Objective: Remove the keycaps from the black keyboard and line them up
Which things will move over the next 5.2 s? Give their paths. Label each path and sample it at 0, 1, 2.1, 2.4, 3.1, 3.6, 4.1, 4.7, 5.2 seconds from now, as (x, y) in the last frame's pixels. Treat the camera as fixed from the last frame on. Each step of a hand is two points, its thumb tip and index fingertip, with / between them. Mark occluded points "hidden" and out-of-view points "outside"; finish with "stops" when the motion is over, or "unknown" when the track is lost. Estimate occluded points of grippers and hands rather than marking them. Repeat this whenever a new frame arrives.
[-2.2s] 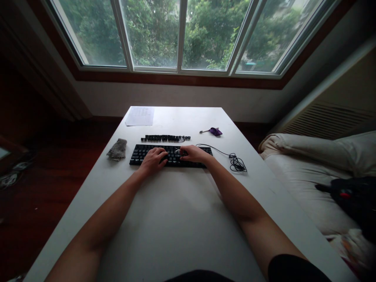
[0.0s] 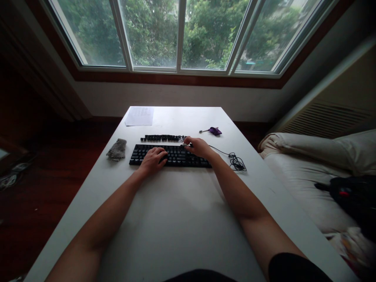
small keycap puller: (187, 145) (185, 138) (186, 139) (185, 140) (184, 139) (185, 137) (183, 138) stops
black keycap: (182, 146) (183, 139) (182, 141) (182, 141) (182, 141) (183, 138) (184, 143) (180, 142) (179, 143)
right hand: (186, 148)/(184, 144) (186, 141)/(186, 138) (186, 141)/(186, 138) (185, 143)/(184, 140) (185, 142)/(185, 140) (186, 139)/(186, 137) (183, 138)/(185, 140) (184, 142)/(183, 140) (182, 144)/(182, 141)

